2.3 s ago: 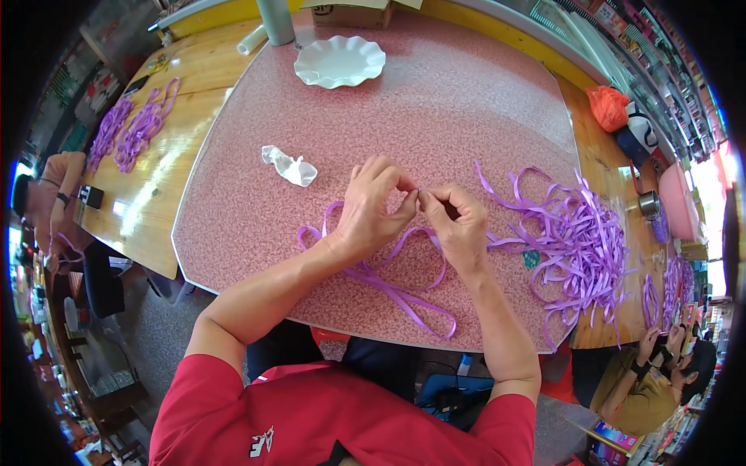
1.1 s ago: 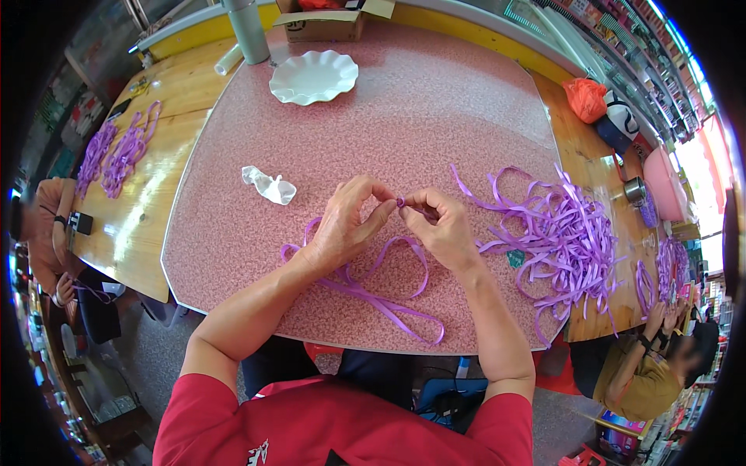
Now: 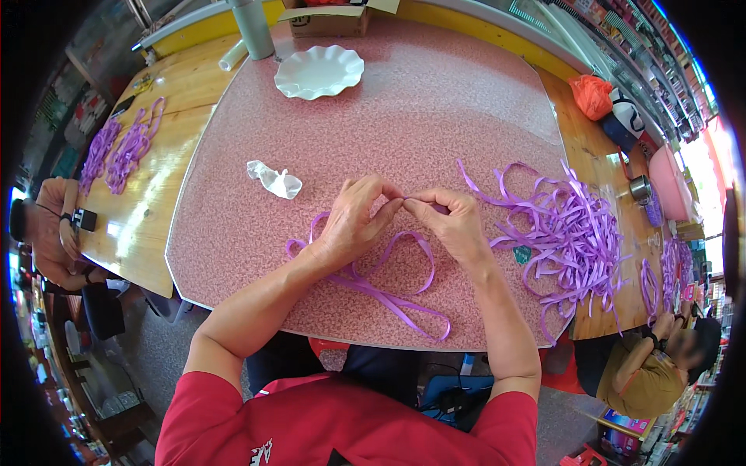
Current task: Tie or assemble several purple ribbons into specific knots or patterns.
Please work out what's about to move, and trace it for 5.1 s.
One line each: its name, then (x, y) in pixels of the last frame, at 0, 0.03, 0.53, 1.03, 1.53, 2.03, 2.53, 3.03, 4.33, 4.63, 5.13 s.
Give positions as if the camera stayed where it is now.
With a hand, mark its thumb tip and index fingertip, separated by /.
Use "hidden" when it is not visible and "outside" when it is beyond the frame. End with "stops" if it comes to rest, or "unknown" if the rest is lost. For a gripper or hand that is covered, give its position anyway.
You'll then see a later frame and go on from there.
purple ribbon strand: (436, 207) (437, 207) (439, 209) (425, 204) (422, 211) (418, 198) (479, 237) (475, 222) (427, 235) (410, 227) (388, 223)
left hand: (399, 205)/(395, 196) (399, 205)/(395, 196) (400, 206)/(394, 197) (397, 203)/(392, 195) (397, 201)/(392, 195) (393, 199)/(390, 189) (390, 202)/(390, 196) (421, 200)/(419, 187) (380, 220)/(388, 218) (365, 216)/(372, 218) (359, 220)/(361, 222)
right hand: (410, 206)/(407, 202) (411, 206)/(408, 201) (413, 205)/(411, 197) (411, 204)/(411, 187) (410, 203)/(408, 194) (413, 201)/(412, 194) (406, 203)/(408, 198) (470, 178)/(466, 177) (416, 234)/(422, 186) (375, 227)/(375, 210) (372, 231)/(373, 212)

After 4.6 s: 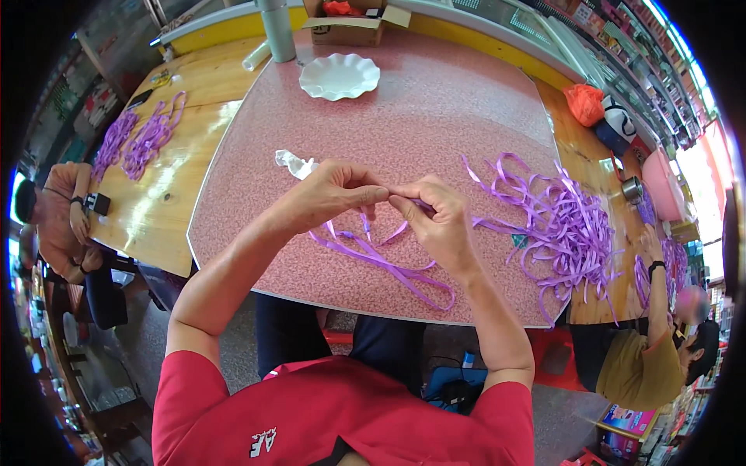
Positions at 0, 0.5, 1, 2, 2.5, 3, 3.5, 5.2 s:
purple ribbon strand: (422, 205) (403, 202) (414, 208) (469, 218) (468, 218) (474, 223) stops
left hand: (386, 194)/(389, 199) (379, 198)/(380, 202) (381, 212)/(385, 196) (378, 204)/(376, 195) (387, 211)/(385, 202) (384, 191)/(390, 194) (391, 198)/(389, 191) (394, 201)/(398, 188)
right hand: (392, 205)/(393, 190) (390, 209)/(391, 192) (395, 207)/(395, 198) (392, 201)/(392, 204) (397, 194)/(395, 203) (403, 209)/(400, 201) (402, 198)/(404, 192) (410, 187)/(408, 200)

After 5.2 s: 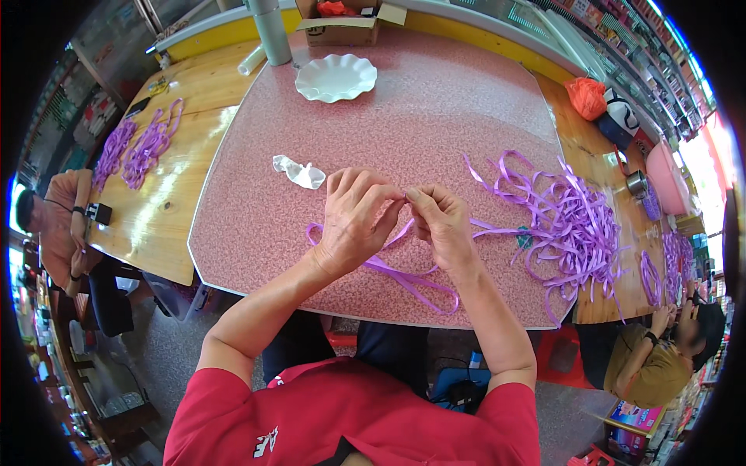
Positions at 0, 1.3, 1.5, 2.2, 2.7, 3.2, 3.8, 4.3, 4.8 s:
purple ribbon strand: (478, 225) (485, 227) (484, 226) (419, 204) (424, 209) (433, 207) (430, 210) (428, 212) (434, 214)
left hand: (395, 204)/(399, 191) (403, 199)/(395, 195) (399, 198)/(396, 197) (394, 202)/(393, 199) (391, 203)/(388, 199) (391, 203)/(389, 197) (393, 209)/(391, 200) (394, 208)/(390, 200) (407, 222)/(413, 188)
right hand: (412, 189)/(410, 202) (418, 195)/(413, 199) (413, 201)/(410, 199) (409, 205)/(408, 197) (405, 206)/(404, 198) (407, 201)/(401, 195) (404, 205)/(403, 202) (405, 205)/(403, 201) (413, 204)/(407, 201)

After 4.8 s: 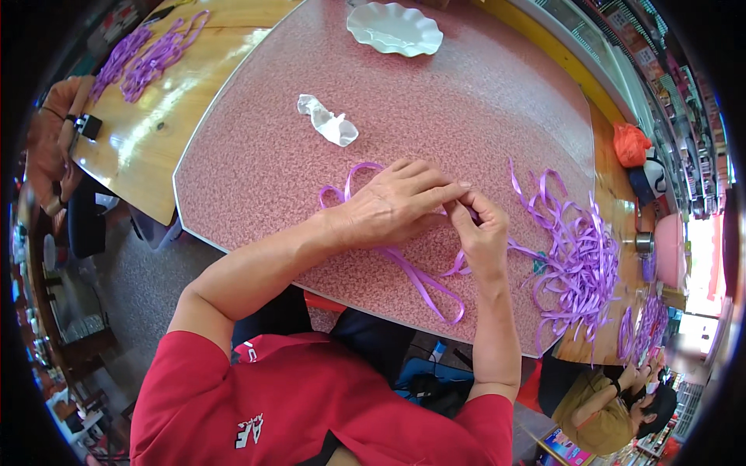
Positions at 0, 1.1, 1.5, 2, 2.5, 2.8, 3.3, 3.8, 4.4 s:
purple ribbon strand: (472, 217) (501, 261) (461, 259) (462, 220) (503, 246) (462, 274) (411, 199) (415, 191) (403, 215)
left hand: (440, 216)/(460, 182) (380, 243)/(373, 241) (353, 228)/(345, 224) (326, 193)/(334, 153) (442, 251)/(484, 233) (436, 279)/(455, 266) (231, 130)/(237, 137) (198, 96)/(198, 96) (515, 298)/(536, 277)
right hand: (451, 198)/(445, 191) (396, 247)/(409, 244) (483, 225)/(482, 213) (536, 255)/(540, 245) (514, 263)/(515, 255) (464, 284)/(462, 277) (533, 267)/(531, 266) (556, 270)/(554, 263) (522, 310)/(526, 295)

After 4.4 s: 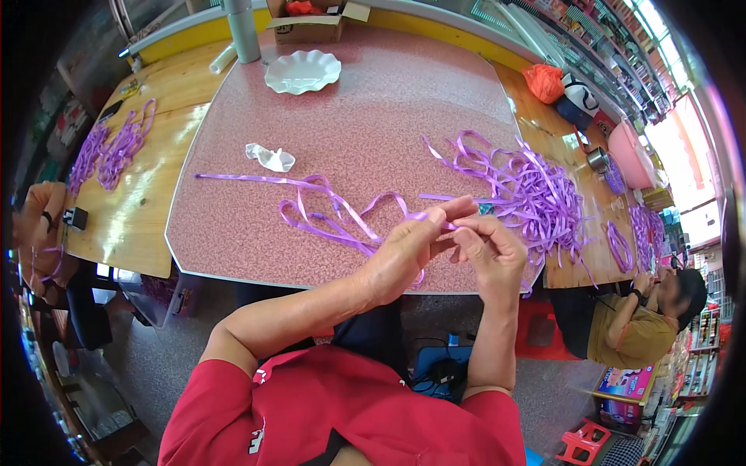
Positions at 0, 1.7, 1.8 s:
purple ribbon strand: (332, 195) (364, 178) (358, 177)
left hand: (440, 219)/(466, 207) (235, 146)/(260, 136) (234, 144)/(257, 135)
right hand: (458, 232)/(458, 220) (542, 234)/(538, 216) (548, 238)/(544, 220)

